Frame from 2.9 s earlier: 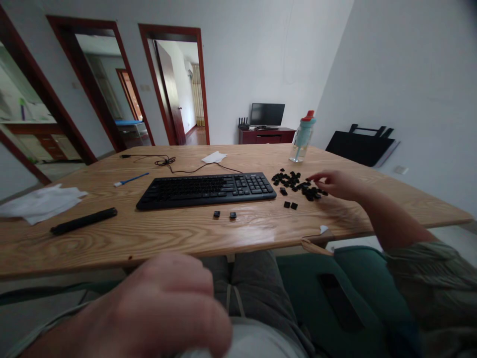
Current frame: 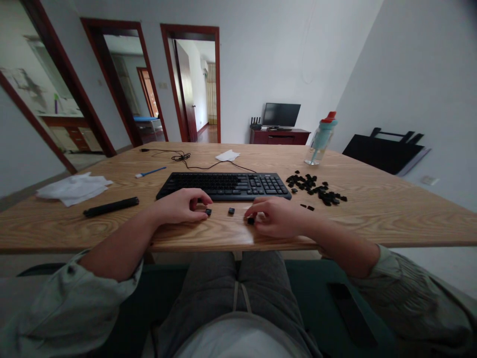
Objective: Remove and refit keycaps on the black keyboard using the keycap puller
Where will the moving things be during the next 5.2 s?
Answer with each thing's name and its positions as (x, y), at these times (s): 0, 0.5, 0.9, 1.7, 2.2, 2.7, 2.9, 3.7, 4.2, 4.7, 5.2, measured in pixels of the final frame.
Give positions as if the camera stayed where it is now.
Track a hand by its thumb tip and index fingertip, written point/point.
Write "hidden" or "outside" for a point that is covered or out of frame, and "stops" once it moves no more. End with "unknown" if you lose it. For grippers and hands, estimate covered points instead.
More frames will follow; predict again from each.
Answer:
black keycap: (250, 220) (283, 210) (303, 205) (303, 205) (303, 205) (303, 205) (303, 205) (303, 205) (303, 205) hidden hidden
black keycap: hidden hidden hidden (284, 189) (274, 199) hidden hidden hidden hidden hidden hidden
black keycap: hidden hidden hidden hidden hidden hidden hidden hidden (297, 192) (284, 192) (274, 197)
right hand: (257, 224)/(245, 223) (295, 216)/(289, 217) (311, 194)/(310, 194) (284, 187)/(281, 187) (272, 199)/(268, 202) (313, 193)/(310, 195) (311, 191)/(307, 191) (300, 189)/(297, 189) (300, 196)/(295, 194) (281, 196)/(274, 191) (271, 206)/(263, 198)

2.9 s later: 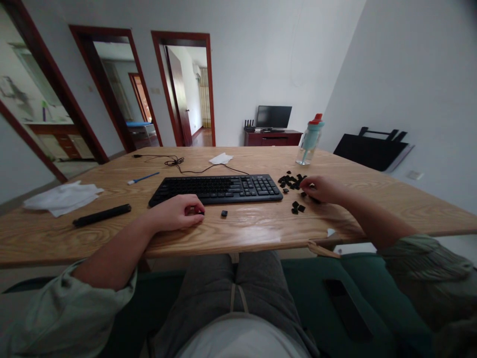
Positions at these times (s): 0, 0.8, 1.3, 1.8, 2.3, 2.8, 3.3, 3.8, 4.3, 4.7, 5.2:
black keycap: hidden hidden (289, 192) (275, 193) (266, 198) hidden hidden hidden hidden hidden hidden
right hand: (303, 191)/(299, 191) (292, 189)/(290, 189) (292, 196)/(287, 194) (272, 197)/(266, 192) (262, 207)/(255, 199) (283, 209)/(284, 209) (287, 186)/(280, 184) (288, 198)/(284, 198) (287, 187)/(281, 185) (287, 186)/(284, 185) (284, 177)/(278, 177)

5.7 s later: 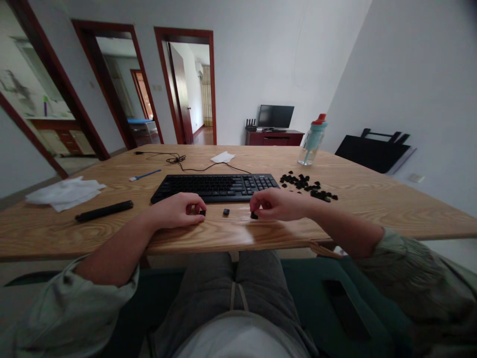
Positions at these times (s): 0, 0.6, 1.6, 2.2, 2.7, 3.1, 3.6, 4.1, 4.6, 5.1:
black keycap: (254, 215) (244, 215) hidden hidden hidden hidden hidden hidden hidden hidden
black keycap: hidden hidden hidden (280, 179) (272, 191) hidden hidden hidden hidden hidden
right hand: (259, 215)/(252, 214) (247, 214)/(242, 217) (291, 188)/(290, 187) (281, 179)/(275, 180) (271, 191)/(266, 196) (257, 216)/(253, 220) (304, 188)/(301, 188) (295, 181)/(296, 184) (293, 188)/(296, 190) (273, 179)/(266, 183)

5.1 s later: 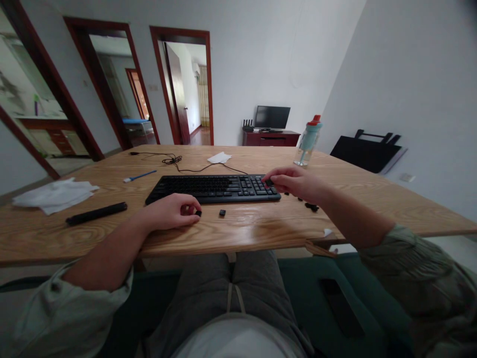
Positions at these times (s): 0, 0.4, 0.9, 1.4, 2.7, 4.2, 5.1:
black keycap: (269, 183) (260, 193) hidden hidden hidden hidden hidden
left hand: (200, 218)/(198, 215) (200, 218)/(199, 216) (200, 218)/(198, 215) (201, 217)/(198, 214) (197, 207)/(193, 207) stops
right hand: (269, 180)/(262, 184) (261, 191)/(255, 194) (272, 211)/(267, 214) (299, 193)/(295, 192) (293, 196)/(292, 198) (294, 190)/(297, 191) (291, 190)/(292, 190)

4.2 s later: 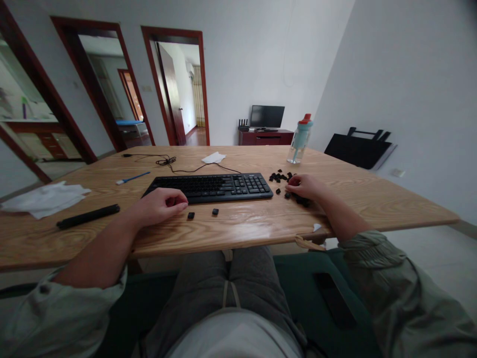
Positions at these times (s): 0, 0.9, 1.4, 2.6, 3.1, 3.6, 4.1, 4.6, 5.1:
right hand: (286, 188)/(289, 189) (284, 188)/(285, 187) (281, 190)/(282, 191) (295, 179)/(295, 180) (280, 186)/(282, 189) (234, 214)/(230, 216) (230, 223)/(233, 219) (245, 194)/(240, 190) (281, 183)/(281, 184)

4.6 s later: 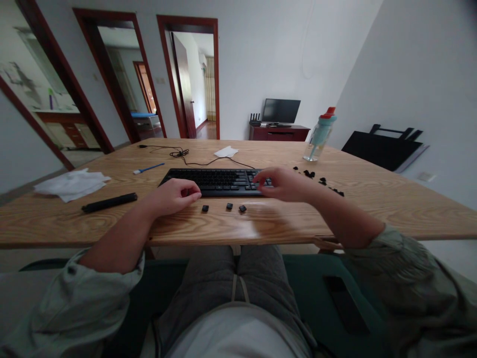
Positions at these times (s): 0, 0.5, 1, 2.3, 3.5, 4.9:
right hand: (260, 189)/(254, 185) (296, 180)/(296, 181) (295, 179)/(298, 182) (288, 178)/(288, 177) (293, 175)/(292, 176) (290, 177)/(292, 178)

